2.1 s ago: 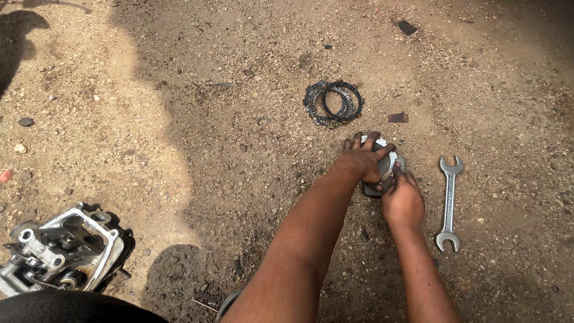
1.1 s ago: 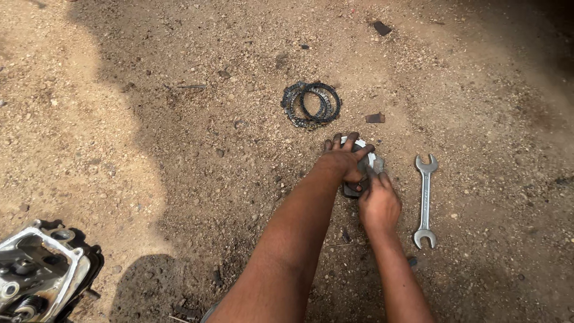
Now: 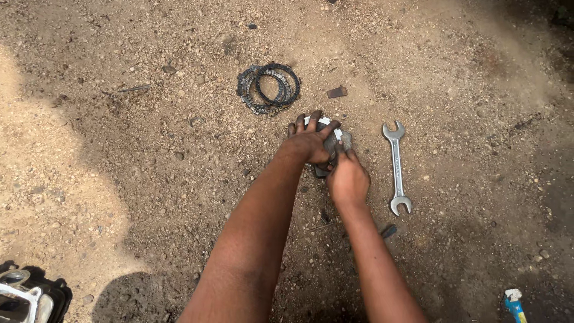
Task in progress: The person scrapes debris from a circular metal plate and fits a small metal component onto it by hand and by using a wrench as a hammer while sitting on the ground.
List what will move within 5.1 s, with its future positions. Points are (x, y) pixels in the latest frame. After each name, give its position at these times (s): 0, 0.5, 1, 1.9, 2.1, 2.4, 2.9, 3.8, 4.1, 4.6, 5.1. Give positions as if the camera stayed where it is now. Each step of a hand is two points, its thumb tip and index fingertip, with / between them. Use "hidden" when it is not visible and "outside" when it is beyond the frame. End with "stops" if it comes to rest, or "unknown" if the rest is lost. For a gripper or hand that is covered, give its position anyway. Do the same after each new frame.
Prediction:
left hand: (337, 152)/(338, 121) (337, 154)/(338, 121) (340, 164)/(338, 123) (330, 166)/(338, 122) (332, 163)/(338, 123) (335, 162)/(337, 124) (337, 162)/(340, 122) (332, 168)/(339, 123) (335, 168)/(339, 125) (337, 159)/(340, 122) (347, 160)/(342, 122)
right hand: (339, 168)/(340, 144) (342, 168)/(341, 151) (342, 169)/(339, 154) (341, 169)/(342, 150) (339, 168)/(338, 150) (338, 168)/(337, 149) (339, 170)/(341, 154) (345, 179)/(342, 156) (343, 176)/(343, 159) (344, 173)/(342, 162) (340, 175)/(341, 169)

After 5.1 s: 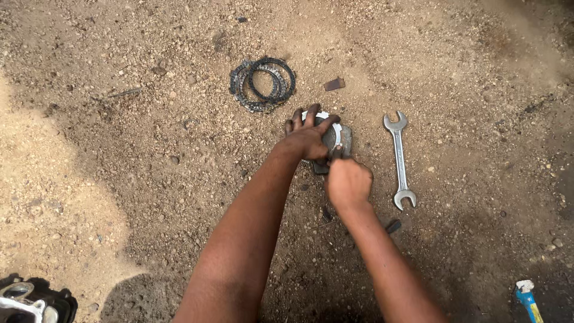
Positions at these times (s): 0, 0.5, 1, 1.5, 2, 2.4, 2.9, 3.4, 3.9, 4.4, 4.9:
small metal scraper blade: (338, 149) (341, 150) (336, 148) (338, 150) (331, 156) (336, 147) (333, 153) (338, 135) (332, 149) (336, 152) (338, 152)
left hand: (344, 156)/(338, 116) (332, 163)/(337, 115) (334, 160)/(336, 117) (333, 164)/(337, 117) (335, 159)/(339, 116) (333, 164)/(337, 116) (335, 160)/(336, 115) (335, 158)/(337, 114) (338, 152)/(338, 116) (332, 162)/(338, 115) (331, 164)/(336, 117)
right hand: (338, 171)/(339, 165) (345, 176)/(343, 148) (345, 164)/(339, 143) (345, 175)/(338, 154) (353, 175)/(335, 153) (346, 167)/(335, 148) (343, 171)/(335, 152) (339, 165)/(338, 154) (335, 169)/(333, 159) (335, 175)/(335, 160) (339, 177)/(337, 157)

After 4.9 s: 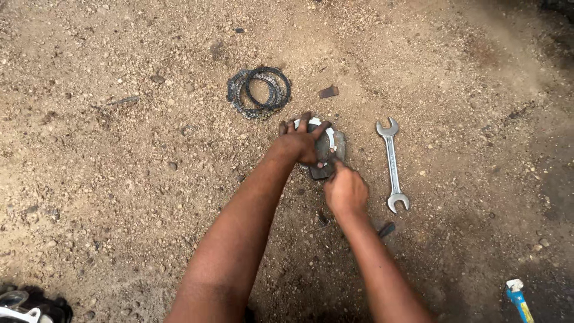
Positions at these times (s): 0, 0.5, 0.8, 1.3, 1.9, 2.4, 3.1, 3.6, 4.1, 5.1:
small metal scraper blade: (334, 155) (329, 160) (331, 157) (327, 153) (331, 145) (330, 147) (338, 148) (334, 142) (340, 142) (339, 144)
right hand: (335, 179)/(332, 160) (331, 185)/(331, 166) (332, 185)/(331, 162) (334, 179)/(330, 150) (334, 174)/(331, 160) (333, 171)/(331, 157) (336, 164)/(337, 145) (330, 165)/(332, 148) (334, 168)/(341, 144) (337, 178)/(344, 150)

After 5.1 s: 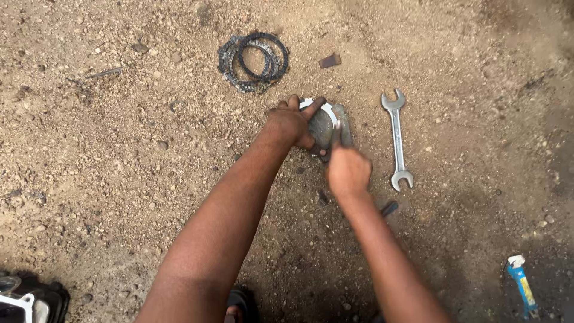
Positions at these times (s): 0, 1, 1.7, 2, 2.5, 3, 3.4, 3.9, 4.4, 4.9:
right hand: (334, 163)/(342, 133) (330, 157)/(336, 137) (336, 161)/(341, 141) (333, 160)/(340, 132) (329, 155)/(337, 128) (328, 157)/(338, 131) (339, 156)/(344, 148) (328, 155)/(336, 129) (327, 156)/(338, 124) (332, 152)/(339, 145)

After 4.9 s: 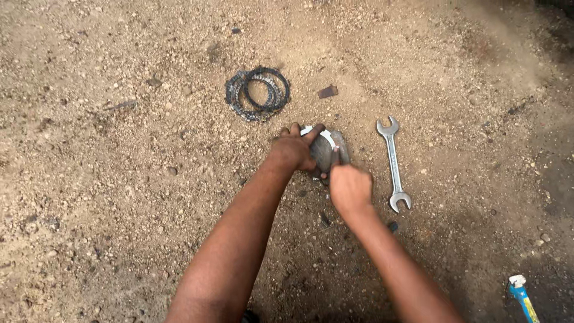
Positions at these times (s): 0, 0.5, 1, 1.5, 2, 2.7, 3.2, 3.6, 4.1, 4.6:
silver open-ended wrench: (394, 164) (394, 164) (394, 164) (394, 164) (394, 164) (394, 164) (390, 158) (391, 167) (377, 179) (372, 190)
small metal scraper blade: (336, 150) (336, 141) (333, 154) (333, 147) (336, 148) (339, 154) (366, 173) (361, 187) stops
left hand: (320, 180)/(323, 125) (320, 178)/(324, 126) (318, 177)/(322, 123) (320, 178)/(323, 123) (319, 175)/(322, 121) (319, 172)/(322, 122) (314, 170)/(321, 122) (316, 176)/(321, 119) (314, 178)/(337, 124) (317, 179)/(335, 125)
right hand: (334, 172)/(341, 165) (346, 167)/(345, 158) (349, 172)/(340, 159) (343, 160)/(337, 150) (347, 166)/(338, 149) (349, 171)/(347, 163) (384, 177)/(382, 166) (385, 195)/(401, 190) (383, 200)/(393, 195) (378, 211)/(379, 202)

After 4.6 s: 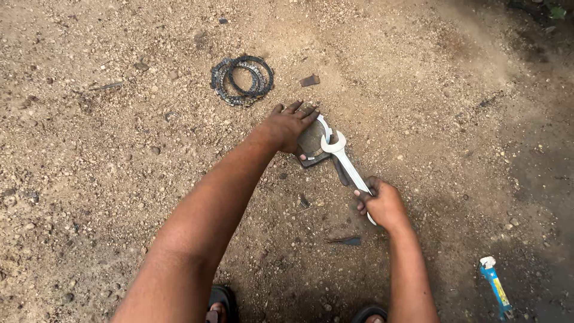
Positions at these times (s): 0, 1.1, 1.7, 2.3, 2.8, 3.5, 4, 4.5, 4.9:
silver open-ended wrench: (352, 175) (356, 154) (349, 161) (352, 157) (355, 148) (344, 158) (353, 159) (354, 159) (349, 160)
left hand: (300, 162)/(317, 112) (307, 157)/(302, 101) stops
right hand: (358, 193)/(359, 187) (349, 163)/(359, 170) (352, 167)/(358, 174) (349, 166)/(355, 169) (352, 163)/(360, 168) (348, 167)/(351, 171) (352, 168)/(357, 170) (350, 174)/(354, 176) (354, 162)/(359, 171)

